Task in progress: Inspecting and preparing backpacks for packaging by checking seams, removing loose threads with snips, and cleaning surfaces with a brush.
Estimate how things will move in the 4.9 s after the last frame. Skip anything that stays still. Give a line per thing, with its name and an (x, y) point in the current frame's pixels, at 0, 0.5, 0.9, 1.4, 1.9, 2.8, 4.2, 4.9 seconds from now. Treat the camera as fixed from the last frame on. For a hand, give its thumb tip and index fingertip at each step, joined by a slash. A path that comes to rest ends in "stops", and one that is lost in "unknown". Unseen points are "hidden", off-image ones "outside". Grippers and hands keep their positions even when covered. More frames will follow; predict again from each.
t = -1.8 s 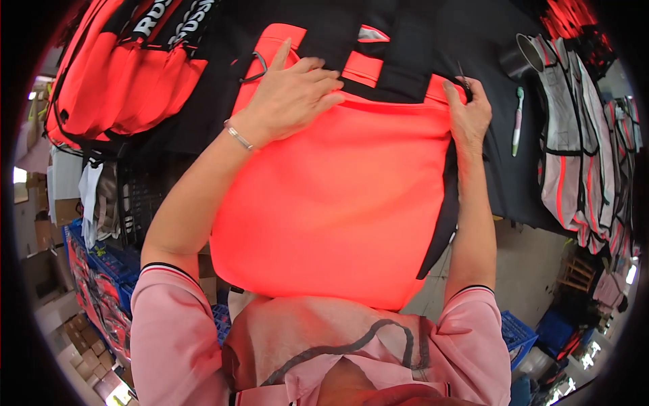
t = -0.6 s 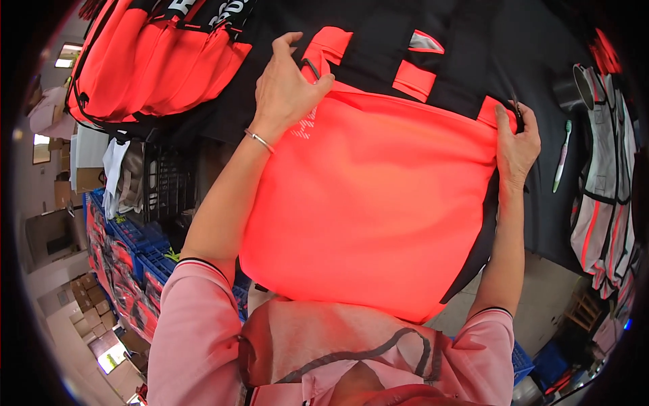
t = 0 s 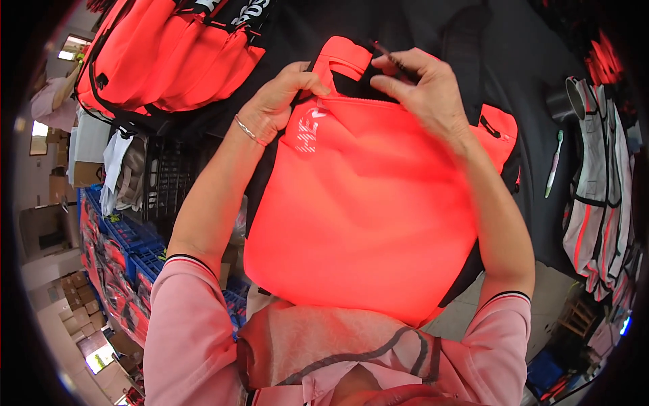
neon red and black HERO backpack: (375, 178) (369, 182) (370, 179) (364, 177) (364, 177) (382, 170) (385, 193) (388, 196)
black thread snips: (396, 63) (355, 82) (404, 76) (372, 85) (378, 77) (443, 75) (454, 181) (467, 190)
left hand: (320, 89)/(328, 78) (321, 94)/(331, 82) (316, 98)/(324, 85) (312, 99)/(319, 86) (305, 74)/(322, 70) (344, 201)/(335, 141) outside/(441, 3) (417, 238)/(423, 224)
right hand: (377, 81)/(380, 64) (365, 82)/(370, 77) (398, 78)/(404, 73) (367, 89)/(381, 80) (378, 78)/(390, 71) (422, 82)/(429, 83) (445, 162)/(450, 133) (447, 190)/(435, 200)

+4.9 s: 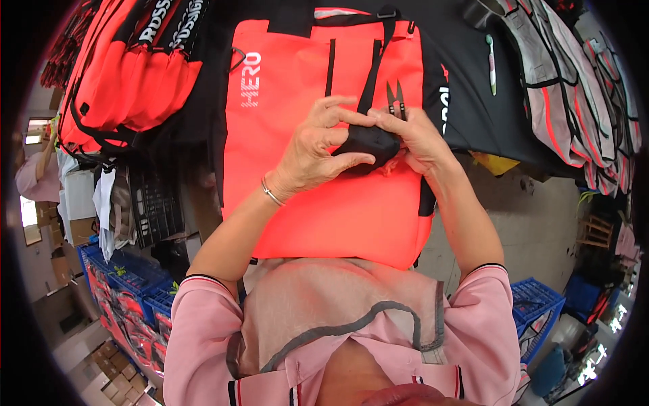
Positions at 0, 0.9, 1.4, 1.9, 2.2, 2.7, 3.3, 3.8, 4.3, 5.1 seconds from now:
neon red and black HERO backpack: (324, 132) (321, 132) (320, 135) (330, 144) (327, 147) (318, 140) (325, 137) stops
black thread snips: (396, 104) (389, 146) (396, 145) (410, 156) (412, 154) (373, 117) (442, 183) (391, 180) (388, 181) (399, 168)
left hand: (367, 161)/(364, 144) (361, 156)/(363, 141) (359, 160)/(363, 147) (372, 206)/(389, 209) (320, 167)/(317, 144) (328, 174)/(332, 167) (354, 182)/(347, 172) (337, 185)/(332, 188) (338, 186)/(337, 185) (348, 183)/(348, 168)
right hand: (375, 108)/(374, 124) (385, 151)/(397, 145) (395, 147)/(402, 140) (388, 174)/(400, 173) (373, 162)/(389, 166) (348, 117)/(374, 133) (417, 184)/(422, 170) (392, 190)/(401, 173) (390, 193)/(397, 176) (390, 173)/(402, 164)

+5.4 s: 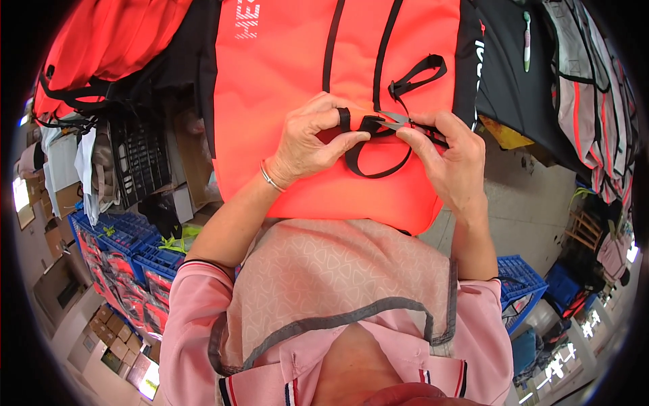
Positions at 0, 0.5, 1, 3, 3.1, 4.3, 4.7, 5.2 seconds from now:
neon red and black HERO backpack: (337, 83) (336, 84) (337, 83) (339, 85) (341, 85) (337, 71) (337, 67) (333, 66)
black thread snips: (408, 125) (409, 126) (379, 141) (459, 53) (460, 52) outside outside outside
left hand: (362, 137)/(365, 120) (362, 140)/(366, 122) (367, 128)/(372, 110) (386, 123)/(372, 115) (387, 124)/(369, 116) outside (305, 6)/(291, 9) outside
right hand: (403, 132)/(417, 120) (403, 129)/(406, 127) (401, 125)/(388, 112) (430, 70)/(436, 65) (428, 65)/(434, 63) outside outside outside

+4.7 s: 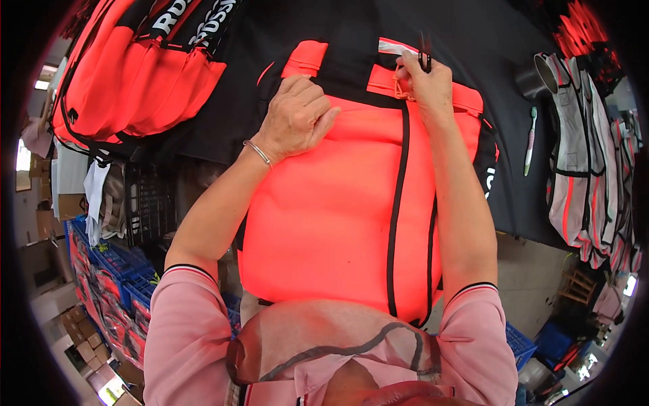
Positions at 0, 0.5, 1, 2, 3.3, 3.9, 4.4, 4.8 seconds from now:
neon red and black HERO backpack: (355, 178) (353, 180) (351, 198) (362, 206) (363, 209) (350, 229) (355, 220) (352, 224)
black thread snips: (425, 56) (417, 22) (429, 132) (442, 225) (410, 231) (449, 243) (424, 249) (427, 219)
left hand: (334, 111)/(321, 112) (317, 88)/(313, 75) outside (379, 218)/(384, 204) (370, 237)/(375, 226) (322, 277)/(318, 272) (335, 236)/(340, 229) (352, 272)/(359, 252)
right hand: (405, 51)/(398, 61) (391, 13)/(392, 23) (415, 112)/(416, 107) (437, 220)/(433, 207) (407, 233)/(412, 229) (427, 238)/(436, 222) (388, 260)/(400, 239) (389, 216)/(403, 206)

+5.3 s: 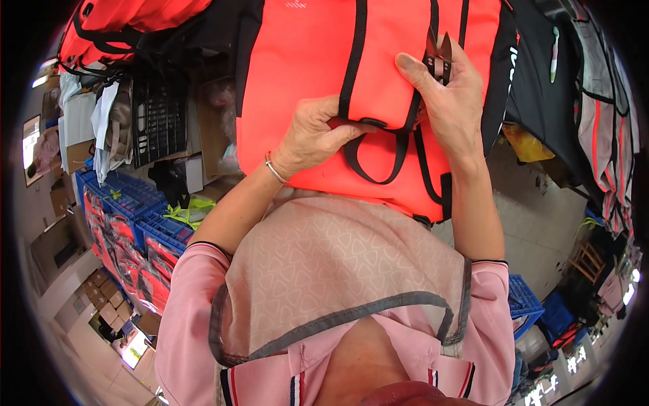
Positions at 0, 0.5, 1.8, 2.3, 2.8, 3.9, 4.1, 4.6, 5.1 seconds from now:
neon red and black HERO backpack: (373, 71) (369, 69) (366, 73) (368, 76) (367, 77) (364, 81) stops
black thread snips: (439, 61) (404, 180) (453, 93) (375, 153) (414, 107) (390, 128) (387, 130) stops
left hand: (367, 129)/(377, 114) (357, 93)/(370, 119) (387, 94)/(356, 117) (385, 96)/(360, 119) (389, 101)/(366, 120) (392, 110)/(359, 128) (393, 111)/(365, 128) stops
right hand: (399, 54)/(415, 56) (381, 186)/(388, 154) (415, 94)/(420, 72) (390, 135)/(380, 126) (400, 129)/(408, 100) (399, 135)/(394, 128) (399, 135)/(401, 124) (403, 135)/(403, 122) (400, 137)/(397, 124)

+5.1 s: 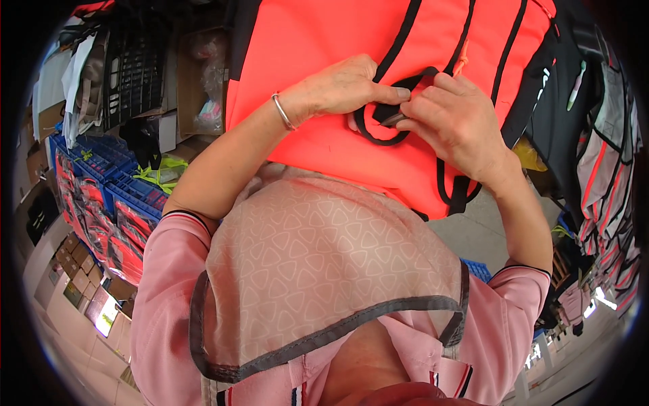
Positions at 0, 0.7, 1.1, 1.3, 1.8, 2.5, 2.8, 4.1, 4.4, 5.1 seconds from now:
neon red and black HERO backpack: (385, 59) (389, 48) (397, 23) (392, 21) (388, 26) (375, 36) (371, 38) (395, 45) (371, 58) (367, 61)
black thread snips: (396, 119) (432, 154) (474, 21) (423, 18) (451, 46) outside outside (306, 13) (248, 52) (261, 39)
left hand: (409, 98)/(375, 109) (414, 94)/(353, 114) (377, 116)/(336, 119) outside outside (290, 12)/outside (278, 111)/(271, 63) (272, 97)/(249, 52) (271, 99)/(248, 52) (274, 99)/(253, 53)
right hand: (413, 128)/(414, 114) (424, 150)/(413, 134) (443, 8)/outside (422, 25)/outside (424, 43)/(427, 17) outside outside (312, 26)/outside (275, 44)/(261, 33) (272, 34)/(270, 18)

